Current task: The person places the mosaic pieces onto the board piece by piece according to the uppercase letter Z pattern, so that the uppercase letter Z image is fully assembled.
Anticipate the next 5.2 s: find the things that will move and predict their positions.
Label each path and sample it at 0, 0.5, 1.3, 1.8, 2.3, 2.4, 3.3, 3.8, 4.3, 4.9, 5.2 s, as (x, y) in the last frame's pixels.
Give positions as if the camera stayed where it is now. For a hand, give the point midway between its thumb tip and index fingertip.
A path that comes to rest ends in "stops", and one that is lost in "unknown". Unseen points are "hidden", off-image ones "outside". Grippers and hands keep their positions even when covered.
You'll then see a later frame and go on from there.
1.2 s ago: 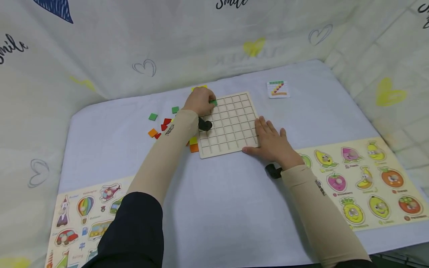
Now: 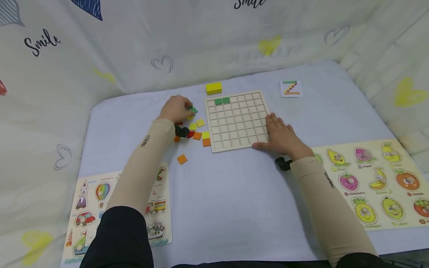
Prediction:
green square tile: (193, 110) (196, 111) (231, 101) stops
green square tile: (190, 106) (190, 106) (190, 106) (190, 106) (190, 106) (190, 106) (190, 106) (198, 105) (230, 100) (243, 98) (242, 98)
left hand: (198, 110) (202, 111) (238, 101) (243, 99) (233, 100) (226, 101) (196, 107) (205, 107) (236, 101) (251, 99) (248, 100)

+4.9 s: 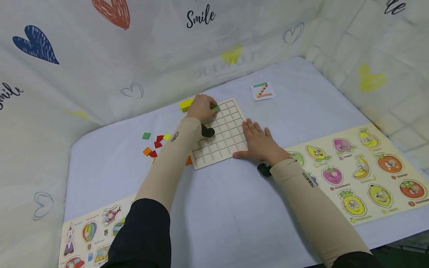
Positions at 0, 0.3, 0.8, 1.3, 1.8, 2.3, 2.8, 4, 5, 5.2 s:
green square tile: (146, 136) (146, 136) (146, 136) (145, 134) (143, 133) (168, 121) (210, 109) (221, 105) stops
left hand: (223, 108) (220, 109) (185, 119) (151, 129) (149, 134) (176, 122) (217, 110) (204, 114) (161, 137) (160, 137)

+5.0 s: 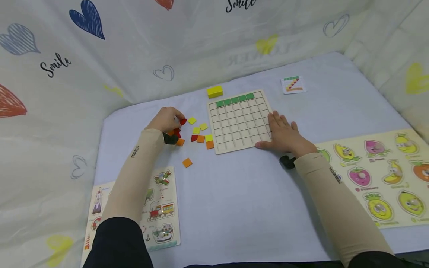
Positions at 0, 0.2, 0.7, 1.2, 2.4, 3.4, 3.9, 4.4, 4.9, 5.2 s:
red quarter-circle tile: (183, 121) (183, 121) (182, 120) (213, 109) (252, 102) stops
yellow square tile: (192, 121) (192, 121) (192, 121) (192, 121) (192, 121) (191, 120) (191, 119) (193, 119) (217, 110) (235, 107)
left hand: (188, 122) (187, 122) (188, 122) (220, 110) (259, 102) (213, 111) (196, 119) (199, 119) (223, 111) (240, 107)

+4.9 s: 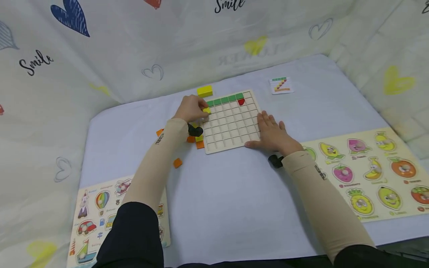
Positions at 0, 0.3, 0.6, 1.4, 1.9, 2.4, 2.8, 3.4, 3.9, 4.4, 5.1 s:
yellow square tile: (206, 110) (224, 107) (232, 104) stops
red quarter-circle tile: (166, 131) (166, 131) (166, 131) (166, 131) (166, 130) (165, 129) (165, 129) (171, 129) (174, 128) (173, 129) (190, 118)
left hand: (213, 111) (230, 107) (239, 104) (238, 103) (207, 114) (178, 126) (172, 129) (178, 130) (181, 128) (178, 129) (196, 120)

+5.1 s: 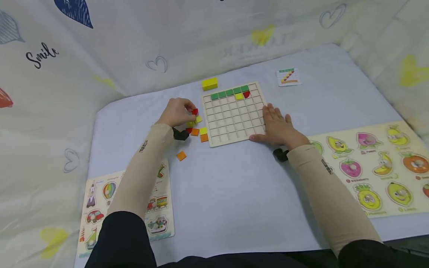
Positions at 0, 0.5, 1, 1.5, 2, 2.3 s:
red quarter-circle tile: (194, 112) (232, 103) (240, 104) stops
left hand: (201, 114) (238, 106) (246, 106) stops

